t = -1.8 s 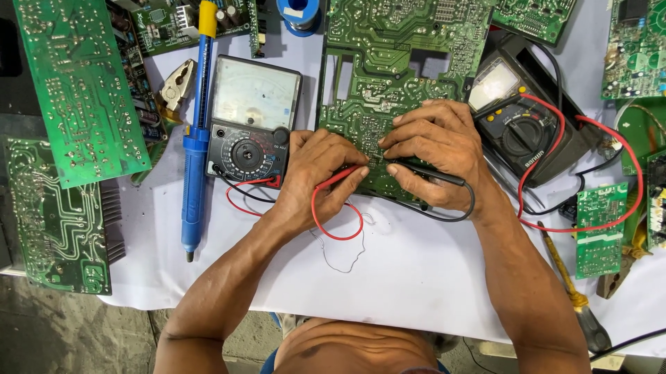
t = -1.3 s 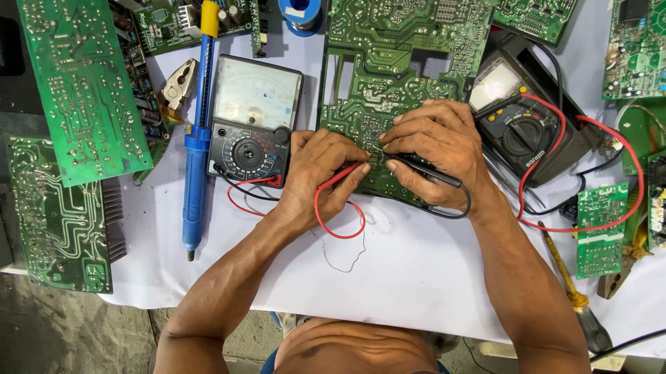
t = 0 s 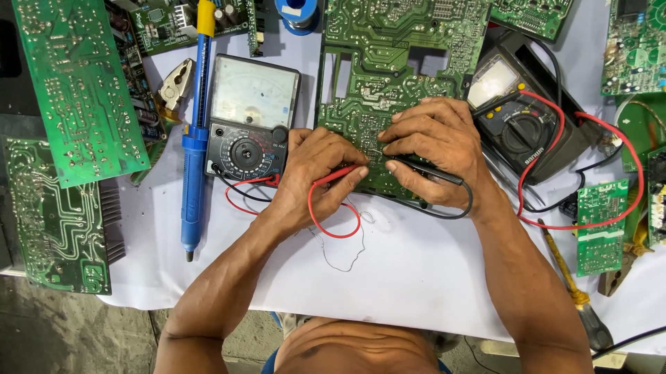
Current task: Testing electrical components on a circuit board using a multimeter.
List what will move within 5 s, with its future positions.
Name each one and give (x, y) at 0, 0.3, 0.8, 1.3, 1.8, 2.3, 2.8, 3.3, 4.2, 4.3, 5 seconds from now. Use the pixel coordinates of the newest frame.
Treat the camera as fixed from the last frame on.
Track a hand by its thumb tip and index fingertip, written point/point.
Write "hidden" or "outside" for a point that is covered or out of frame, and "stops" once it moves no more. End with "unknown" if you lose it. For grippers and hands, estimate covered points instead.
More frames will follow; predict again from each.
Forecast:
red multimeter probe: (337, 173) (338, 171) (337, 167) (337, 166) (335, 163) (336, 163) stops
black multimeter probe: (427, 169) (425, 170) (426, 168) (425, 165) (424, 165) (419, 165) (415, 169) (417, 165) (420, 165) (419, 164) (416, 160)
left hand: (368, 169)/(365, 165) (365, 162)/(363, 158) (363, 157)/(362, 152) (362, 154)/(361, 148) (362, 155)/(361, 149) (364, 153)/(362, 145) (362, 150)/(359, 142) (364, 150)/(363, 137) (360, 148)/(363, 133) (364, 147)/(365, 130) (364, 145)/(367, 127)
right hand: (382, 158)/(387, 155) (381, 159)/(386, 156) (382, 158)/(385, 153) (380, 154)/(383, 149) (380, 151)/(382, 148) (380, 149)/(382, 142) (382, 154)/(381, 145) (383, 150)/(381, 140) (384, 145)/(383, 135) (386, 141)/(385, 134) (383, 138)/(382, 129)

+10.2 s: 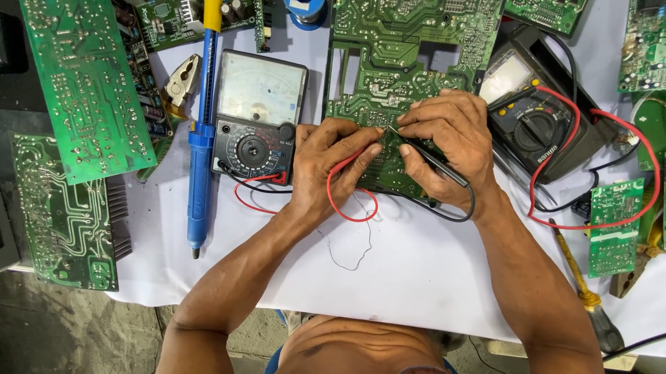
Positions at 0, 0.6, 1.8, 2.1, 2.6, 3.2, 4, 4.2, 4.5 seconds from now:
left hand: (379, 148)/(381, 133) (377, 149)/(381, 135) (376, 147)/(377, 136) (374, 150)/(379, 143) (376, 149)/(381, 140) (373, 152)/(377, 145) stops
right hand: (399, 141)/(401, 136) (398, 146)/(402, 145) (400, 141)/(399, 136) (398, 147)/(396, 143) (397, 148)/(396, 144) (395, 152)/(396, 148) (399, 151)/(400, 151) (396, 156)/(398, 156) (395, 161)/(397, 159)

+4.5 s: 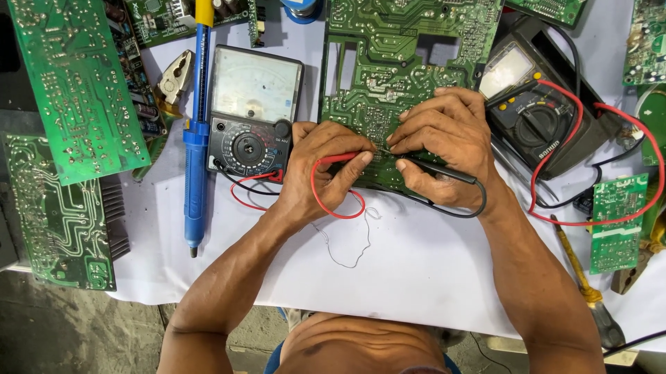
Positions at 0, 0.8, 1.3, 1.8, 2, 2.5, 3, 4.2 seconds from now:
red multimeter probe: (339, 157) (337, 154) (336, 156) (352, 137) (346, 134) (350, 148) stops
black multimeter probe: (439, 168) (427, 161) (429, 162) (437, 164) (443, 158) (440, 156) (442, 159) (443, 160)
left hand: (372, 155)/(374, 147) (368, 145)/(365, 135) (370, 147)/(365, 140) (375, 131)/(372, 127) (373, 126)/(372, 120) (379, 139)/(381, 129) stops
right hand: (392, 159)/(395, 156) (389, 144)/(393, 136) (391, 145)/(395, 140) (397, 145)/(404, 142) (407, 133)/(411, 129) (403, 135)/(403, 131) (402, 136)/(402, 132) (401, 139)/(402, 137)

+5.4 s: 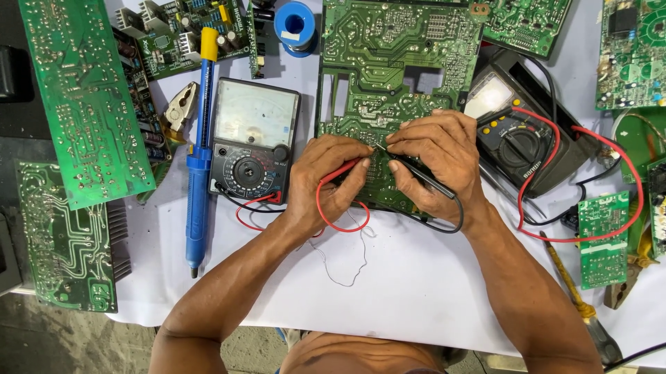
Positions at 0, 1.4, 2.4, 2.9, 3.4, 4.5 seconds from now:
left hand: (367, 158)/(372, 151) (364, 155)/(367, 148) (359, 151)/(363, 142) stops

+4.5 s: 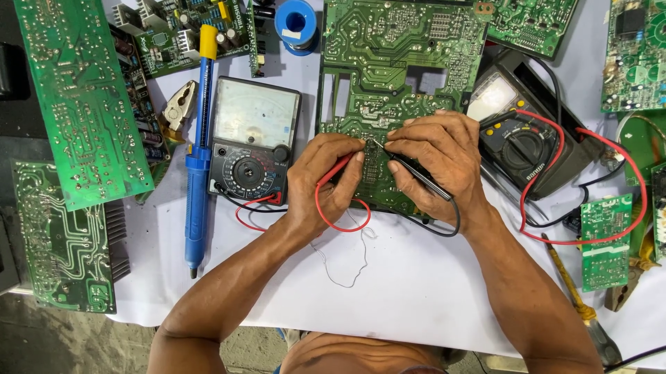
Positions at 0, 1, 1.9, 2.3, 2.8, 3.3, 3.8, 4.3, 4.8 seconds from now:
left hand: (360, 153)/(363, 144) (361, 158)/(366, 155) (360, 160)/(364, 156) (359, 157)/(363, 153) (366, 164)/(370, 163) (367, 163)/(372, 160) (367, 164)/(371, 161) (369, 165)/(371, 164) (369, 166)/(374, 159)
right hand: (388, 157)/(386, 147) (390, 166)/(387, 158) (388, 163)/(386, 155) (387, 166)/(386, 160) (393, 165)/(392, 161) (391, 164)/(392, 162) (393, 163)/(392, 160) (391, 168)/(391, 166) (388, 175)/(390, 167)

